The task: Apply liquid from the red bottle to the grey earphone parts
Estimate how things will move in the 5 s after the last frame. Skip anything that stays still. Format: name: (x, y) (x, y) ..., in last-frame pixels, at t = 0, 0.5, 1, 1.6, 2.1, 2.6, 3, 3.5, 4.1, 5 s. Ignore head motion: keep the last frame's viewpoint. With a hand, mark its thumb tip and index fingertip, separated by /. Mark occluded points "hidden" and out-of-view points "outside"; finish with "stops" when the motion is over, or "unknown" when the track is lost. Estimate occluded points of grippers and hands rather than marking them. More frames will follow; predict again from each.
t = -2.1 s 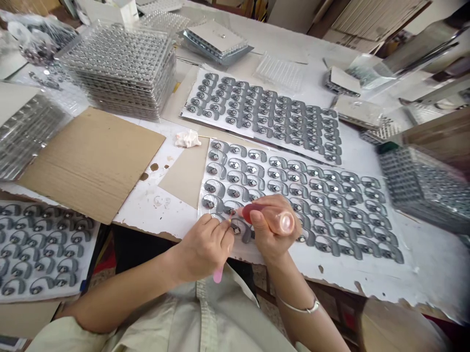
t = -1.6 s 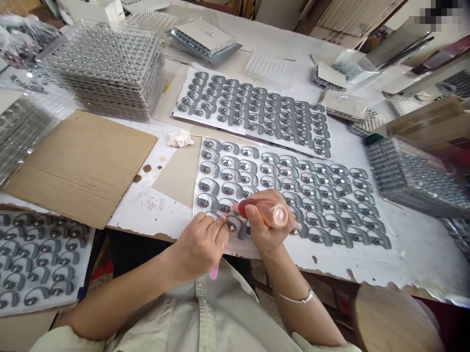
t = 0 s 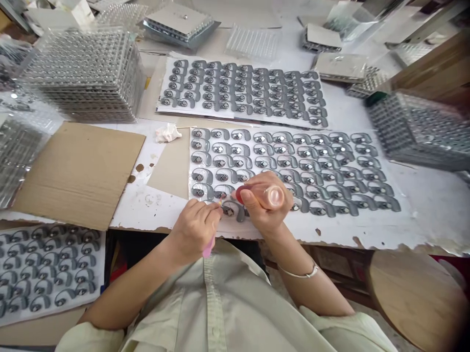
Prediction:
red liquid squeeze bottle: (258, 196) (258, 197) (257, 196) (256, 198) (251, 198) (250, 199) (256, 198) (270, 194) (293, 129) (249, 164)
thin pink pick tool: (212, 235) (207, 221) (201, 182) (197, 180) (196, 179) (196, 179) (195, 179) (194, 180) (206, 190) (207, 205)
left hand: (215, 215)/(223, 215) (214, 208)/(222, 211) (215, 192)/(217, 193) (212, 191)/(214, 191) (212, 191)/(213, 191) (212, 191)/(213, 190) (211, 191)/(212, 190) (211, 191)/(212, 191) (223, 179)/(225, 182) (221, 191)/(212, 198)
right hand: (241, 188)/(249, 195) (240, 190)/(250, 196) (240, 189)/(249, 196) (237, 192)/(246, 196) (234, 193)/(241, 197) (232, 194)/(239, 198) (238, 191)/(244, 197) (260, 186)/(260, 190) (302, 117)/(284, 127) (234, 163)/(243, 163)

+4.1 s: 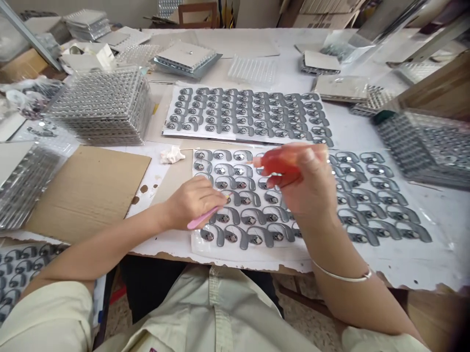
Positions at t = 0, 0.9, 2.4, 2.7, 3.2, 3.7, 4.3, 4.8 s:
red liquid squeeze bottle: (290, 159) (248, 191) (251, 191) (252, 192) (255, 192) (253, 192) (253, 195) (254, 196)
thin pink pick tool: (206, 215) (208, 229) (206, 228) (206, 227) (207, 227) (207, 226) stops
left hand: (223, 204)/(225, 207) (222, 215)/(212, 222) (221, 214)/(211, 221) (221, 213)/(211, 221) (221, 213)/(212, 220) (222, 212)/(211, 220) (222, 210)/(212, 218) (219, 211)/(213, 216)
right hand: (297, 150)/(281, 156) (233, 189)/(242, 189) (234, 186)/(244, 188) (235, 188)/(244, 189) (239, 187)/(249, 188) (236, 189)/(247, 189) (236, 191)/(247, 192) (236, 192)/(247, 193)

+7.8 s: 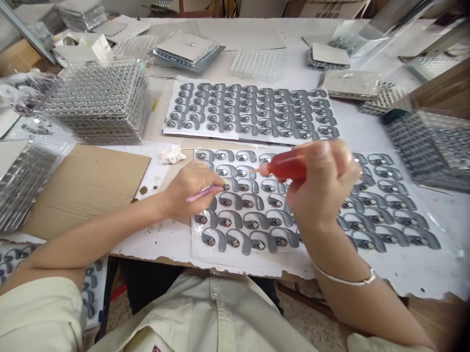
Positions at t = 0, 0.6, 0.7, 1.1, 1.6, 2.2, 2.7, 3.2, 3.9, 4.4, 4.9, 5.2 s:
red liquid squeeze bottle: (297, 163) (254, 181) (251, 182) (247, 181) (248, 181) (249, 180) (250, 180) (254, 179) (253, 180) (254, 183) stops
thin pink pick tool: (205, 193) (209, 216) (209, 218) (210, 217) (209, 217) (209, 216) (209, 216) (209, 215) (208, 215) (207, 213) (203, 207) (201, 203)
left hand: (222, 187)/(224, 188) (222, 201)/(215, 207) (222, 203)/(215, 208) (222, 203)/(214, 211) (222, 203)/(211, 211) (222, 203)/(213, 210) (222, 202)/(214, 208) (222, 202)/(214, 208) (223, 201)/(214, 207) (222, 200)/(214, 206) (215, 197)/(217, 199) (215, 195)/(217, 196)
right hand: (314, 140)/(300, 160) (239, 179)/(248, 174) (235, 180)/(245, 175) (232, 180)/(242, 175) (234, 178)/(243, 177) (235, 176)/(242, 177) (236, 174)/(244, 177) (240, 174)/(248, 179) (239, 175)/(249, 177) (238, 177)/(248, 181) (237, 180)/(245, 183) (236, 181)/(245, 183)

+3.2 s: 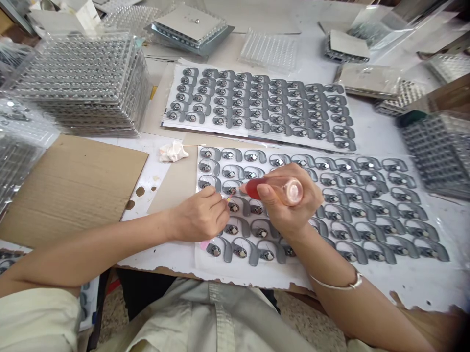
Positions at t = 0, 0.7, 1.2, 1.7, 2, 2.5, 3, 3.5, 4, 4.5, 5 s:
red liquid squeeze bottle: (272, 190) (271, 190) (272, 194) (271, 196) (271, 196) (269, 198) (268, 199) (269, 199) (269, 199) (268, 199) (408, 159)
thin pink pick tool: (214, 224) (213, 224) (212, 221) (208, 216) (207, 211) (203, 201) (204, 198) (203, 197) (204, 197) (203, 196) (208, 153)
left hand: (229, 210)/(220, 215) (231, 209)/(220, 215) (230, 208)/(220, 213) (223, 204)/(225, 206) (223, 202)/(225, 204) (223, 199)/(223, 201) (223, 198)/(221, 199) (224, 197)/(221, 199) (223, 197)/(220, 198) (223, 196)/(221, 199) (237, 159)/(234, 159)
right hand: (256, 183)/(264, 189) (254, 183)/(266, 187) (253, 186)/(263, 191) (251, 189)/(261, 192) (251, 191)/(261, 192) (251, 191)/(260, 193) (251, 193)/(259, 195) (252, 193)/(258, 194) (251, 194)/(260, 194) (250, 193)/(257, 194) (467, 126)/(398, 157)

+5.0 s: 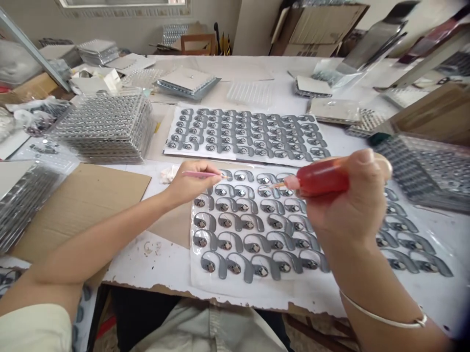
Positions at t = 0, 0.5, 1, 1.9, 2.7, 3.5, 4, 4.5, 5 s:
red liquid squeeze bottle: (334, 177) (422, 196) (344, 191) (253, 206) (251, 206) (253, 206) stops
thin pink pick tool: (201, 175) (224, 162) (217, 217) (214, 247) stops
white sheet of grey earphone parts: (305, 223) (311, 226) (309, 240) stops
left hand: (224, 180)/(222, 180) (235, 169)/(234, 169) (232, 206)/(235, 206) (223, 226)/(219, 232) stops
right hand: (353, 155)/(331, 175) outside/(393, 204) (371, 171)/(328, 195) (240, 204)/(247, 198) (238, 205)/(246, 198) (240, 204)/(247, 199) stops

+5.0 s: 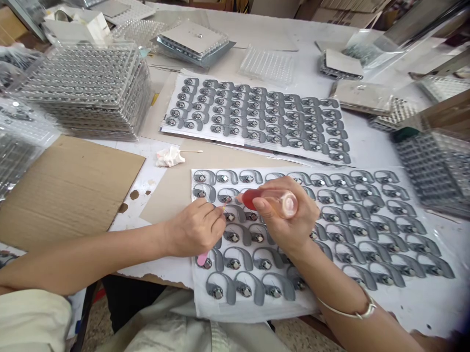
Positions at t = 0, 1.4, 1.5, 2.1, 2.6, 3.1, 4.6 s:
red liquid squeeze bottle: (268, 201) (266, 205) (266, 206) (266, 209) (265, 211) (263, 211) (260, 212)
thin pink pick tool: (209, 238) (207, 230) (208, 231) (206, 228) (199, 210) (200, 203) (200, 201)
left hand: (224, 217)/(220, 221) (220, 213)/(218, 221) (219, 214)/(218, 221) (217, 214)/(224, 216) (218, 207)/(219, 208) (217, 204)/(217, 205) (215, 203)/(217, 205)
right hand: (253, 197)/(261, 193) (248, 201)/(259, 197) (248, 201)/(258, 198) (247, 204)/(259, 201) (246, 206)/(257, 202) (245, 207)/(255, 202) (244, 209)/(253, 201)

